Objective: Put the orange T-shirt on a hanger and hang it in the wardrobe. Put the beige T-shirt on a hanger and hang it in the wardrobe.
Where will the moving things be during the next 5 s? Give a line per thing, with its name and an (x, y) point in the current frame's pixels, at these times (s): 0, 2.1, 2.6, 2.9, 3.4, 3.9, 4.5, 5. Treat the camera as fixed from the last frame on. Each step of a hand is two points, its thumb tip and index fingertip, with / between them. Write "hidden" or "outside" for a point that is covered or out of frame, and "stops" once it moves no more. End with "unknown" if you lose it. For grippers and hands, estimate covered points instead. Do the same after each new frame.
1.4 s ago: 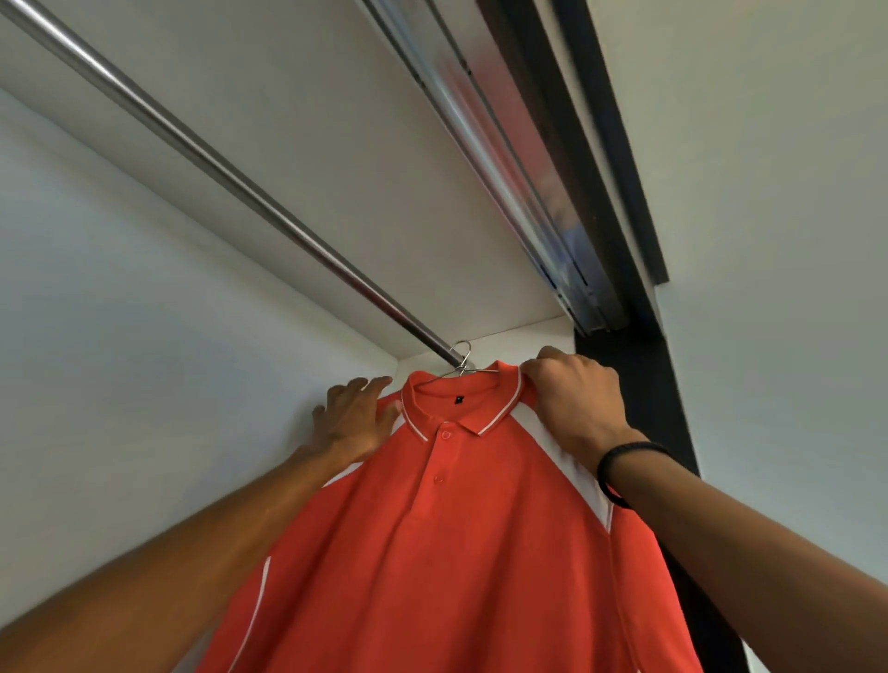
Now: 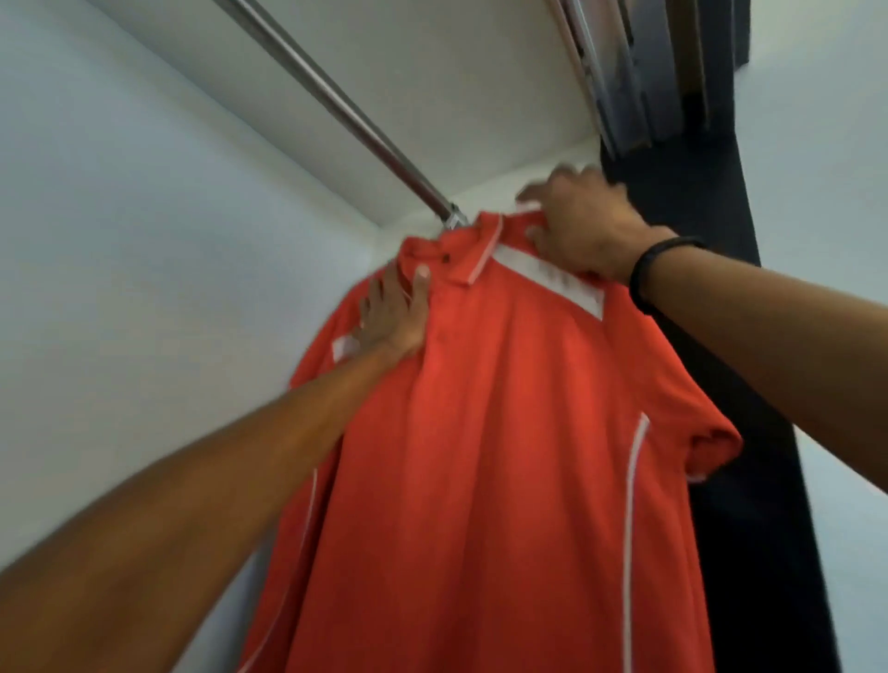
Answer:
orange polo T-shirt: (493, 458) hidden outside stops

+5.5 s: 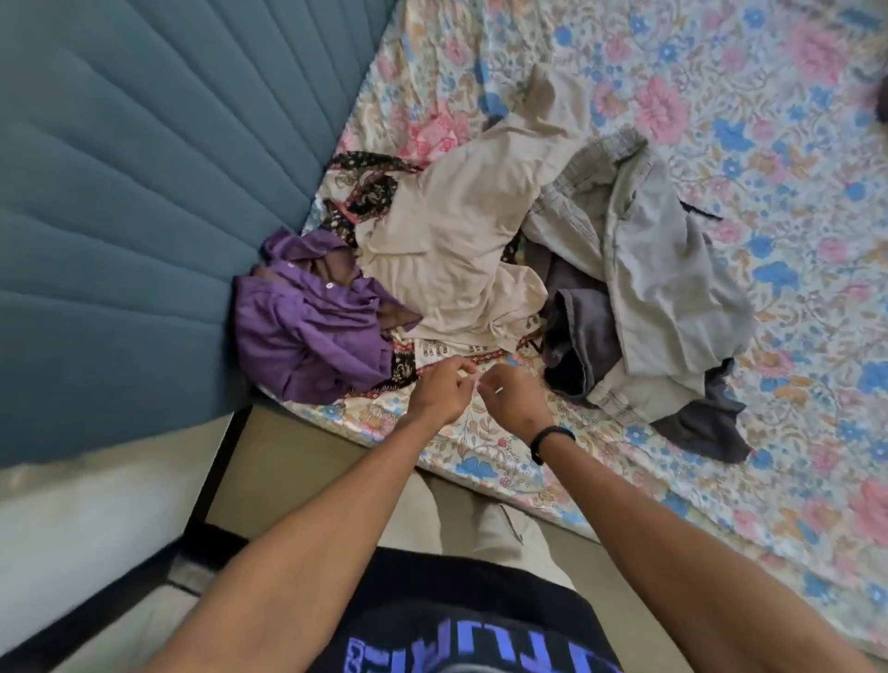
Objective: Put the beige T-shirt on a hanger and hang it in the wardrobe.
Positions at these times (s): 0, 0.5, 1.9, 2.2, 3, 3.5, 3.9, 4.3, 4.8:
left hand: (472, 377)/(476, 373) (141, 585)/(156, 544) outside outside unknown
right hand: (486, 388)/(485, 394) (158, 570)/(142, 579) outside outside outside unknown

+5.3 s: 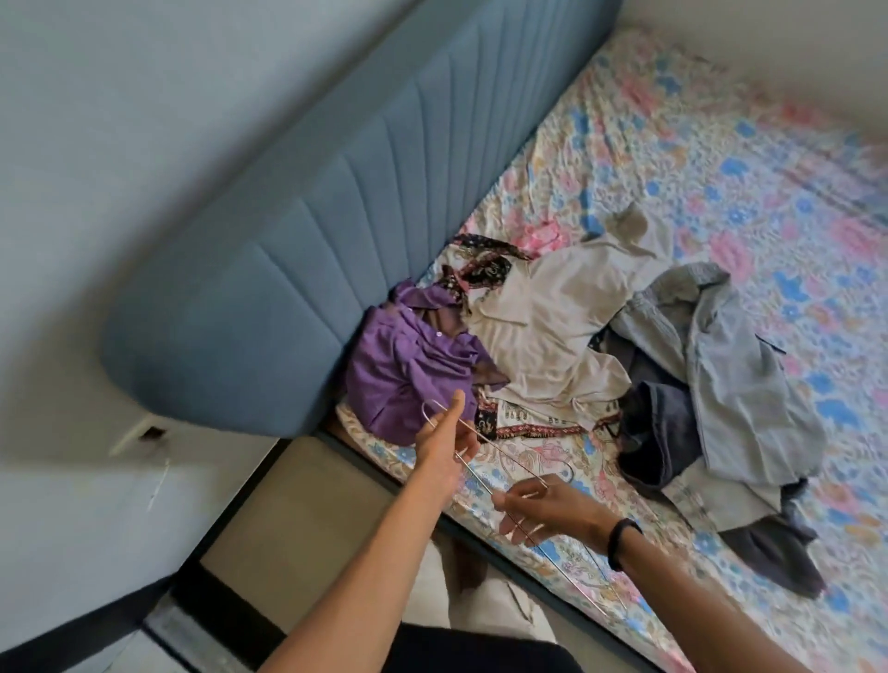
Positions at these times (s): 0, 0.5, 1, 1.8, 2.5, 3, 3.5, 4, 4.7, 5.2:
beige T-shirt: (562, 319) (562, 319) (559, 312) (572, 307) (626, 202) (643, 355) (529, 486) (519, 383) stops
wire hanger: (513, 500) (577, 485) (617, 451) (617, 451) hidden hidden hidden hidden hidden (721, 430)
left hand: (469, 397)/(467, 418) (526, 409)/(529, 400) (585, 396)/(578, 394) (541, 364)/(540, 348) (500, 123)/(474, 131) (338, 346)/(286, 329) (313, 228)/(312, 258) (469, 249)/(454, 239) (545, 443)/(549, 423) (558, 434)/(554, 411)
right hand: (497, 498)/(505, 515) (597, 518)/(619, 528) (607, 424)/(623, 426) (644, 322)/(643, 330) outside unknown

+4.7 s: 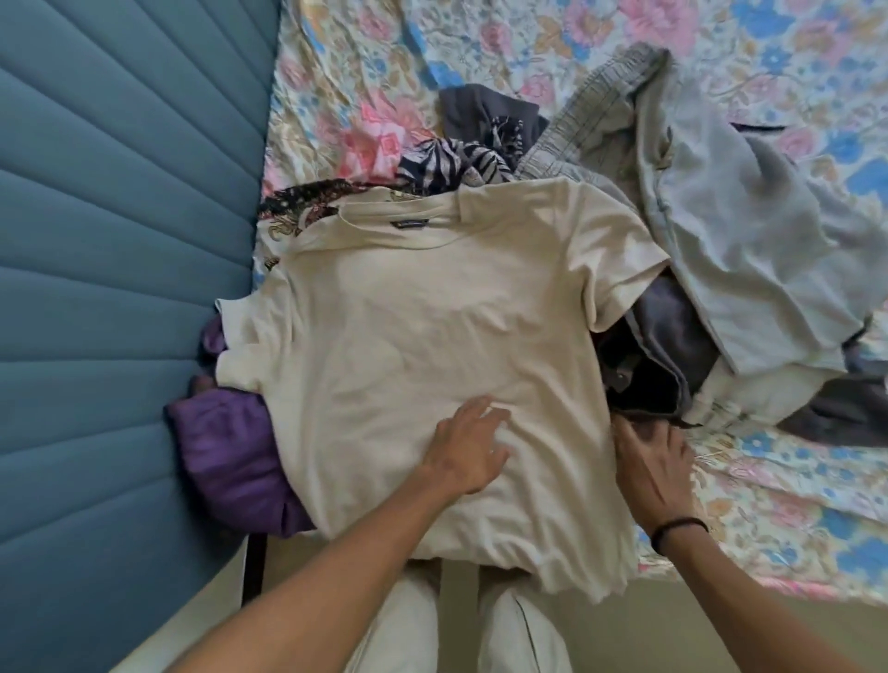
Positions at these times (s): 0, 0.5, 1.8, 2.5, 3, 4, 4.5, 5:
beige T-shirt: (437, 375) (437, 375) (429, 368) (427, 346) (423, 351) (417, 357) (385, 427) outside
wire hanger: hidden (763, 395) (338, 167) (413, 103) (440, 144) (309, 139) outside hidden
left hand: (509, 446)/(506, 407) (518, 433)/(503, 392) (340, 231)/(333, 225) (309, 178)/(310, 191) (303, 156)/(302, 173) (291, 154)/(299, 161) (92, 19)/(135, 88) unknown
right hand: (641, 450)/(626, 419) (745, 406)/(711, 389) (378, 130)/(387, 159) (440, 133)/(454, 150) (479, 127)/(496, 144) (310, 94)/(339, 129) outside/(282, 21) unknown

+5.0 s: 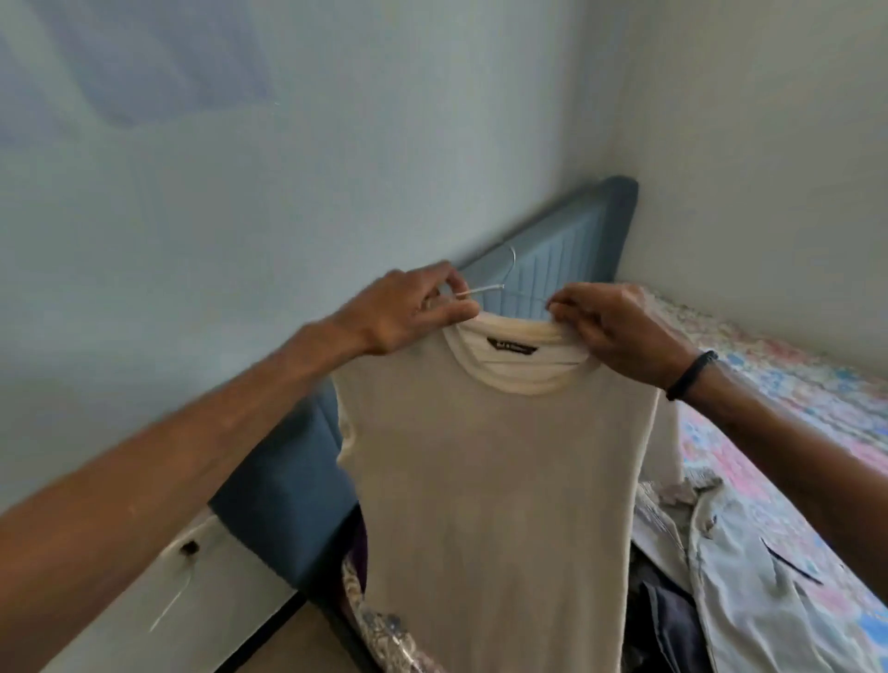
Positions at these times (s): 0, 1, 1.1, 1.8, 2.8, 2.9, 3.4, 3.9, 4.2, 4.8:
beige T-shirt: (499, 493) outside outside hidden hidden hidden hidden hidden hidden hidden
right hand: (557, 301)/(551, 308) outside unknown

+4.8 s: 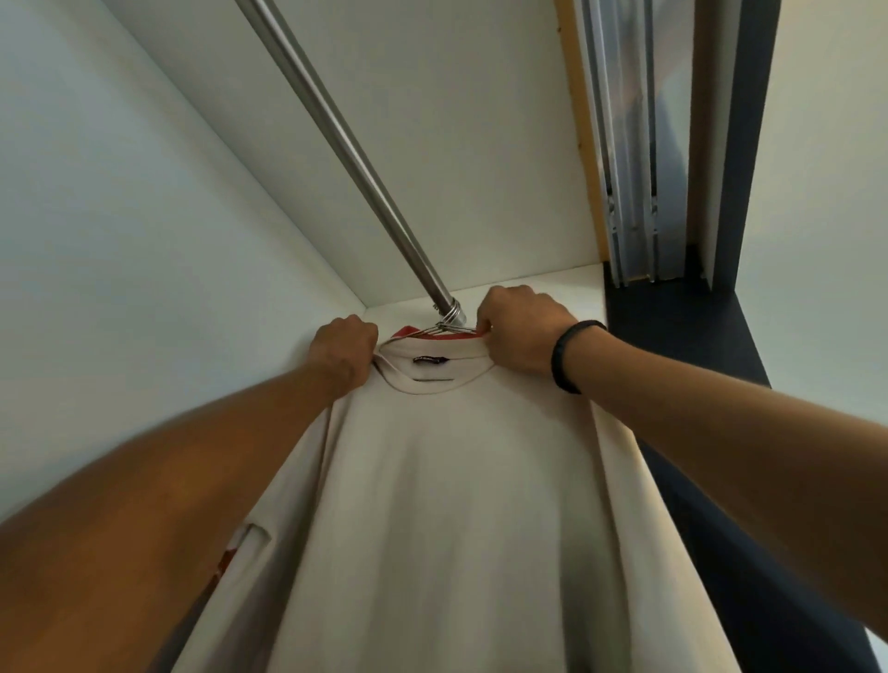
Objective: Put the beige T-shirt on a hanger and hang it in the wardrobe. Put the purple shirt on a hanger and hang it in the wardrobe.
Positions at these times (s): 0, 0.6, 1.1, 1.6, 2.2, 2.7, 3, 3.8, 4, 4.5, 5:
beige T-shirt: (451, 513) outside outside outside outside outside outside outside outside hidden hidden
left hand: (357, 352)/(358, 338) outside outside outside unknown
right hand: (494, 336)/(485, 321) outside unknown

